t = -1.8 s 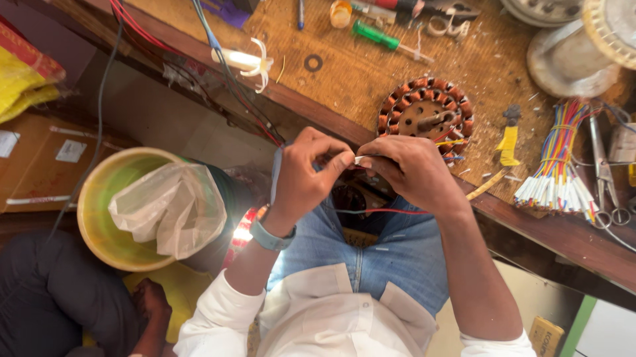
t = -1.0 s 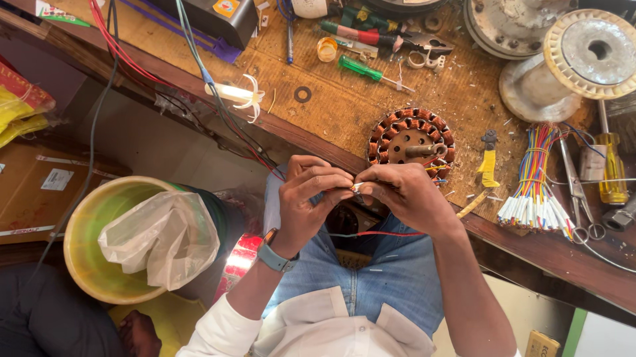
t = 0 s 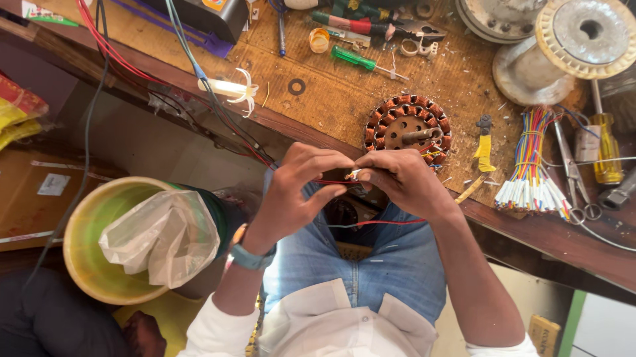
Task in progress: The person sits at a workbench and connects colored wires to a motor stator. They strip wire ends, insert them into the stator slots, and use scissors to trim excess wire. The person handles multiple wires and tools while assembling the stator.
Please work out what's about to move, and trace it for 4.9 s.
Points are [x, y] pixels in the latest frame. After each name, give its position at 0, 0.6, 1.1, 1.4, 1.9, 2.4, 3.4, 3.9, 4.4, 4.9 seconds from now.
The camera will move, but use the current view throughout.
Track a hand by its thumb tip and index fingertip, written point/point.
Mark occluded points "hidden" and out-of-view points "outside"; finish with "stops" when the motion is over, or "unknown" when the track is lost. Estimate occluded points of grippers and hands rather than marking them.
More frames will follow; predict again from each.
yellow and blue stator leads with white sleeve: [355, 175] [346, 178] [344, 180] [346, 179] [348, 178] [350, 177] [370, 182] [372, 179] [375, 175] [385, 169]
left hand: [345, 190]/[344, 165] [337, 174]/[329, 176] [292, 160]/[308, 176] [340, 165]/[331, 191] [324, 159]/[314, 190] [336, 184]/[329, 167] [287, 167]/[292, 164] [364, 187]/[364, 172] [357, 179]/[353, 172] [350, 179]/[350, 171]
right hand: [357, 177]/[355, 169] [349, 181]/[350, 171] [348, 184]/[348, 173] [349, 184]/[350, 173] [348, 185]/[352, 171] [350, 181]/[354, 170] [364, 182]/[373, 177] [364, 181]/[379, 172] [372, 178]/[375, 171] [368, 176]/[366, 160]

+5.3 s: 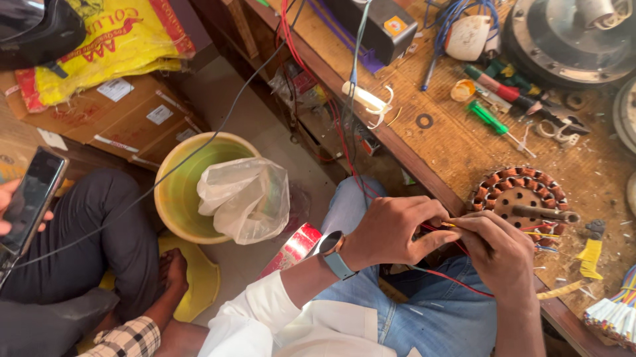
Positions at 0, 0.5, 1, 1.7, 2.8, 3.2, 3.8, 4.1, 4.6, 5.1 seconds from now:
yellow and blue stator leads with white sleeve: [457, 227] [460, 226] [454, 227] [437, 228] [476, 246] stops
left hand: [449, 236]/[435, 224] [446, 214]/[435, 224] [440, 218]/[433, 223] [421, 224]/[421, 231] [427, 225]/[426, 214] [364, 219]/[364, 212] [380, 313]/[384, 301] [372, 291]/[375, 285] [348, 221]/[346, 219] [325, 188]/[329, 189]
right hand: [458, 227]/[461, 220] [453, 228]/[457, 216] [451, 226]/[456, 219] [436, 235]/[441, 223] [474, 260]/[499, 230] [454, 347]/[454, 346] outside outside [493, 331]/[494, 330] [497, 331]/[496, 335]

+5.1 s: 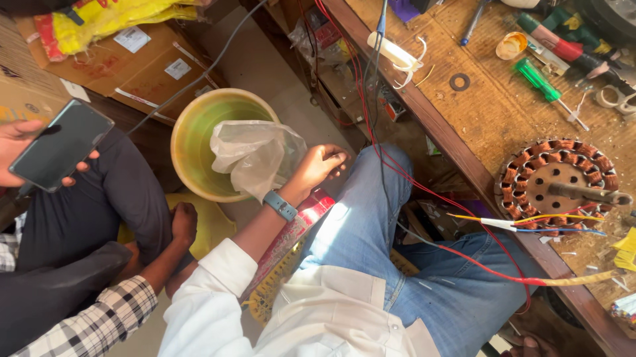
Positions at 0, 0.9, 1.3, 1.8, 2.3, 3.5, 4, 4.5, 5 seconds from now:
white cylindrical capacitor: [392, 52] [392, 52] [392, 52] [402, 78] [429, 52] [473, 22] stops
thin dark grey test wire: hidden [352, 168] [357, 172] [347, 167] [355, 153] [364, 209] [359, 271] [401, 273] [399, 267]
left hand: [345, 155]/[350, 157] [371, 143]/[371, 121] [374, 149]/[380, 147] [350, 152]/[357, 157] [357, 125]/[370, 127] [300, 231]/[300, 252] [334, 275]/[343, 279] [341, 259]/[348, 254] [417, 78]/[430, 39]
right hand: [508, 309]/[506, 312] [531, 334]/[526, 331] [525, 342]/[526, 334] [358, 230]/[366, 202] [335, 229]/[340, 204] [388, 322]/[376, 302] [623, 175]/[577, 120] outside outside

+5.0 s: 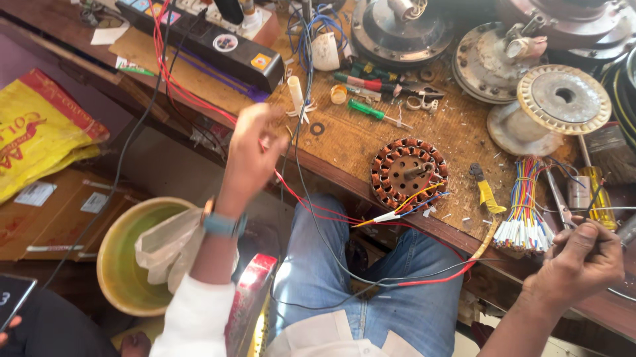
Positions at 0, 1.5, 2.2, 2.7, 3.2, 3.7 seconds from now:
white cylindrical capacitor: [296, 94] [344, 44] [443, 79] stops
thin dark grey test wire: [353, 296] [396, 284] [400, 280] [357, 254] [345, 268] [338, 339]
left hand: [283, 141]/[278, 113] [339, 77]/[351, 74] [359, 168]/[368, 149] [341, 262]/[348, 237] [338, 261]/[341, 257] [316, 291]/[319, 295]
right hand: [585, 222]/[575, 229] [566, 232]/[554, 229] [583, 243]/[572, 242] [372, 273]/[367, 256] [350, 278]/[357, 269] [343, 308]/[347, 299]

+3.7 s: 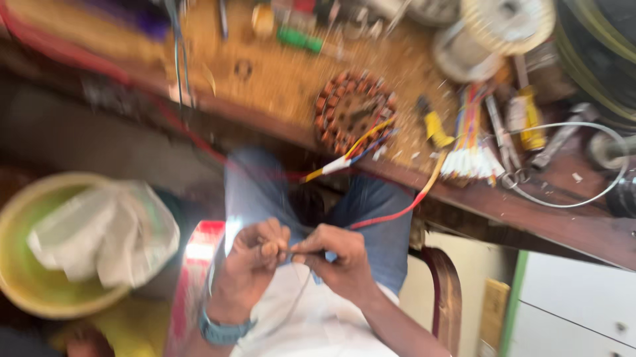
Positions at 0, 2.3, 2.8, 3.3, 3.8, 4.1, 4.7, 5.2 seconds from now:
yellow and blue stator leads with white sleeve: [336, 166] hidden [313, 150] [316, 151] [317, 159] [319, 153] [317, 155] [310, 158]
thin dark grey test wire: [298, 293] [329, 255] [296, 277] [303, 271] [305, 268] [342, 234] [347, 217] [348, 209]
right hand: [300, 261]/[303, 252] [351, 117]/[349, 114] [314, 150]/[311, 141] [320, 155]/[316, 142] [324, 164]/[318, 150] [322, 159]/[316, 147] [314, 160]/[311, 151] [313, 163]/[307, 152]

